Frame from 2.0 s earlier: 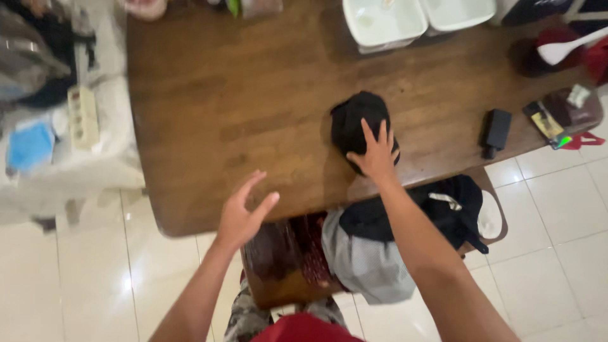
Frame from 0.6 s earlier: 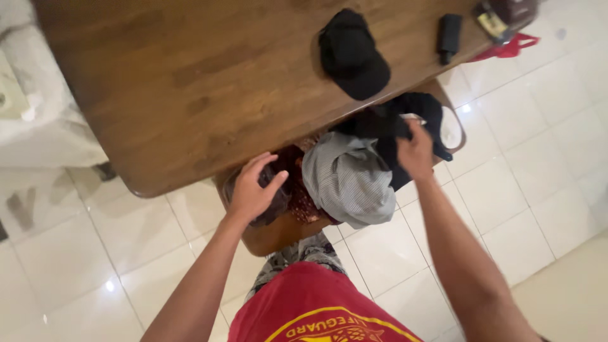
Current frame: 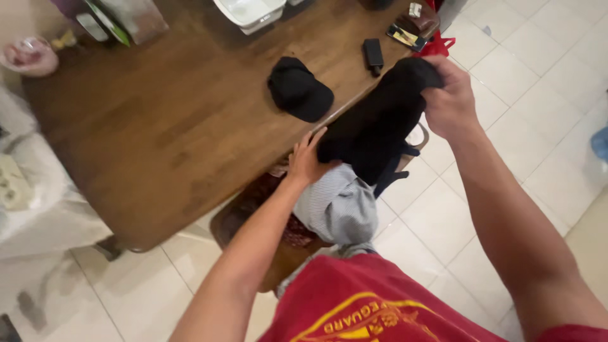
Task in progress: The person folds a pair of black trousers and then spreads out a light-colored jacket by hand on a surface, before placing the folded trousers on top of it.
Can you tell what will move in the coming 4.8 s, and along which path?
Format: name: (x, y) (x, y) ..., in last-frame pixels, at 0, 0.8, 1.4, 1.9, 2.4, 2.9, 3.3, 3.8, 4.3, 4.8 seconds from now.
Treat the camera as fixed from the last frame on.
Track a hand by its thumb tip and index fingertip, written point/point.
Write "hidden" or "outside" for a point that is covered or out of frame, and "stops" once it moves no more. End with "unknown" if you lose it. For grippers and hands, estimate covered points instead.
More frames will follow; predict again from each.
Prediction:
black trousers: (378, 119) (390, 109) (385, 82) (350, 73) (348, 52) (373, 38) (369, 56) (332, 109) (313, 97) (303, 86)
left hand: (336, 167)/(322, 131) (374, 112)/(356, 79) (323, 49)/(327, 50) (293, 110)/(288, 94) (296, 135)/(271, 127) (310, 107)/(249, 87) (284, 93)/(276, 85) (225, 97)/(222, 72) (268, 43)/(267, 43) (251, 79)/(217, 58)
right hand: (419, 92)/(414, 65) (393, 65)/(389, 60) (420, 34)/outside (355, 5)/outside outside outside outside (355, 33)/(353, 25) (292, 38)/(286, 26) (285, 27)/outside

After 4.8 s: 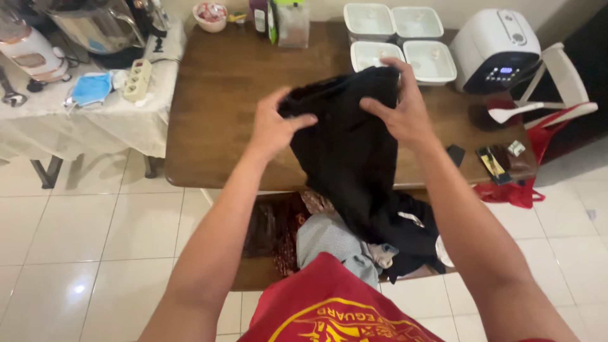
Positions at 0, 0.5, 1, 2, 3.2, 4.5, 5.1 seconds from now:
black trousers: (347, 147) (319, 111) (247, 90) (344, 162) (342, 157) (255, 140) (274, 141)
left hand: (317, 119)/(307, 92) (294, 139)/(283, 122) (206, 46)/(187, 38) (282, 211)/(263, 195) (233, 141)/(216, 134) (211, 147)/(181, 143) (236, 138)/(227, 127)
right hand: (364, 103)/(381, 65) (321, 44)/(324, 25) (326, 76)/(327, 63) (422, 129)/(434, 122) (471, 155)/(471, 147) (296, 160)/(301, 142) (319, 173)/(322, 160)

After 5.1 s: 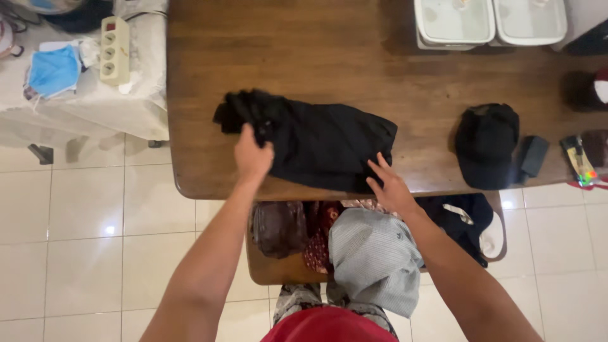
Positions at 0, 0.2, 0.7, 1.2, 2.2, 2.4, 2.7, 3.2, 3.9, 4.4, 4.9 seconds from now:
black trousers: (313, 141) (352, 141) (361, 142) (360, 139) (387, 139) (395, 137) (404, 140) (343, 161) (332, 150) (388, 154) (300, 118)
left hand: (268, 141)/(255, 126) (356, 161)/(347, 139) (299, 142)/(280, 128) (325, 128)/(301, 122) (344, 136)/(323, 136) (348, 133)/(360, 135) (361, 132)/(376, 134) (293, 158)/(295, 154) (318, 143)/(321, 132) (381, 134)/(396, 129) (239, 134)/(250, 132)
right hand: (370, 179)/(372, 160) (400, 169)/(406, 154) (386, 164)/(411, 145) (382, 160)/(408, 140) (408, 145)/(407, 130) (427, 143)/(425, 122) (455, 142)/(450, 120) (402, 151)/(411, 132) (340, 187)/(358, 134) (415, 158)/(416, 149) (347, 119)/(339, 104)

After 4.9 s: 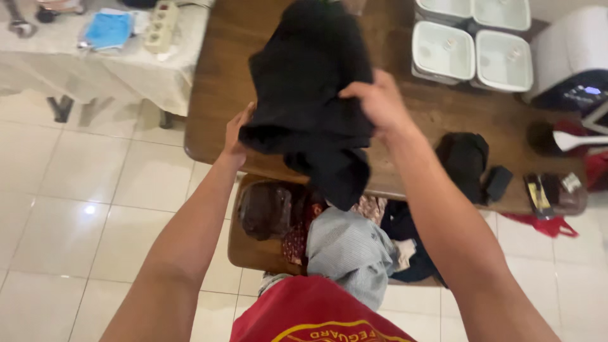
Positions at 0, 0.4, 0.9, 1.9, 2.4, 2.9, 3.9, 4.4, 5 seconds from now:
black trousers: (309, 95) (384, 121) (408, 158) (381, 151) (414, 138) (379, 140) (280, 137) (295, 135) (288, 133)
left hand: (252, 105)/(260, 108) (303, 156)/(286, 133) (275, 188)/(255, 167) (248, 166)/(234, 151) (218, 150)/(212, 145) (244, 146)/(231, 136) (224, 164)/(207, 169) (294, 146)/(289, 144) (273, 154)/(265, 151)
right hand: (349, 92)/(344, 80) (440, 126)/(436, 116) (454, 167)/(452, 154) (447, 151)/(445, 138) (505, 134)/(503, 122) (461, 125)/(460, 115) (302, 131)/(307, 117) (330, 147)/(345, 139) (317, 147)/(327, 125)

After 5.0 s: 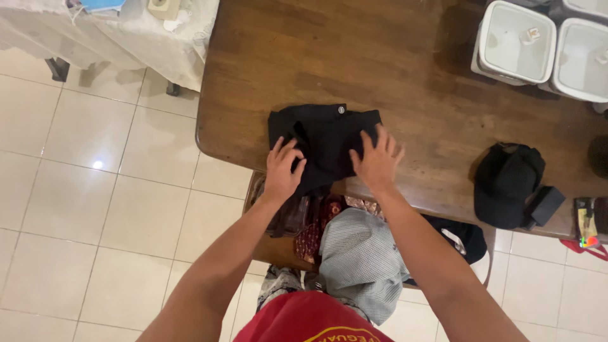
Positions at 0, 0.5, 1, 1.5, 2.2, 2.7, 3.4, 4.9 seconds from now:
black trousers: (323, 144) (329, 151) (280, 115) (309, 167) stops
light checked jacket with beige lining: (363, 261) (363, 261) (363, 261) (363, 261) (361, 261) (454, 283) (513, 228) (436, 131)
left hand: (302, 160)/(294, 156) (300, 153)/(278, 147) (264, 134)/(254, 128) (312, 177)/(290, 186) (362, 260)/(352, 245) (490, 280)/(488, 252) (509, 267)/(533, 207) outside/(541, 10)
right hand: (351, 154)/(366, 130) (366, 157)/(387, 139) (375, 157)/(394, 144) (391, 182)/(400, 165) (399, 272)/(401, 265) (527, 307)/(539, 291) outside (392, 206)/(422, 160)

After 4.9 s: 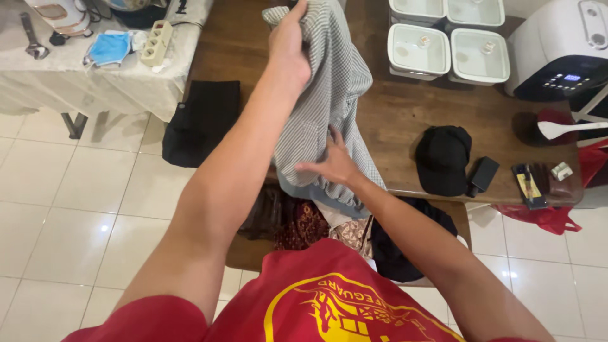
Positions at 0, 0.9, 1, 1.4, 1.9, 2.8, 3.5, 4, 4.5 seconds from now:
light checked jacket with beige lining: (323, 109) (351, 138) (365, 138) (416, 176) (424, 208) (421, 172) (402, 160) (372, 140) (351, 149)
left hand: outside/(322, 4) (333, 111)/(331, 127) (324, 112)/(323, 93) (383, 136)/(389, 86) (417, 156)/(421, 153) (350, 132)/(342, 129) (367, 131)/(370, 114) (315, 35)/(313, 11) (292, 71)/(295, 62)
right hand: (299, 166)/(318, 131) (384, 114)/(383, 94) (417, 122)/(410, 102) (522, 163)/(505, 151) (544, 228)/(540, 219) (502, 145)/(515, 127) (505, 93)/(512, 87) (458, 117)/(488, 111) (439, 148)/(444, 136)

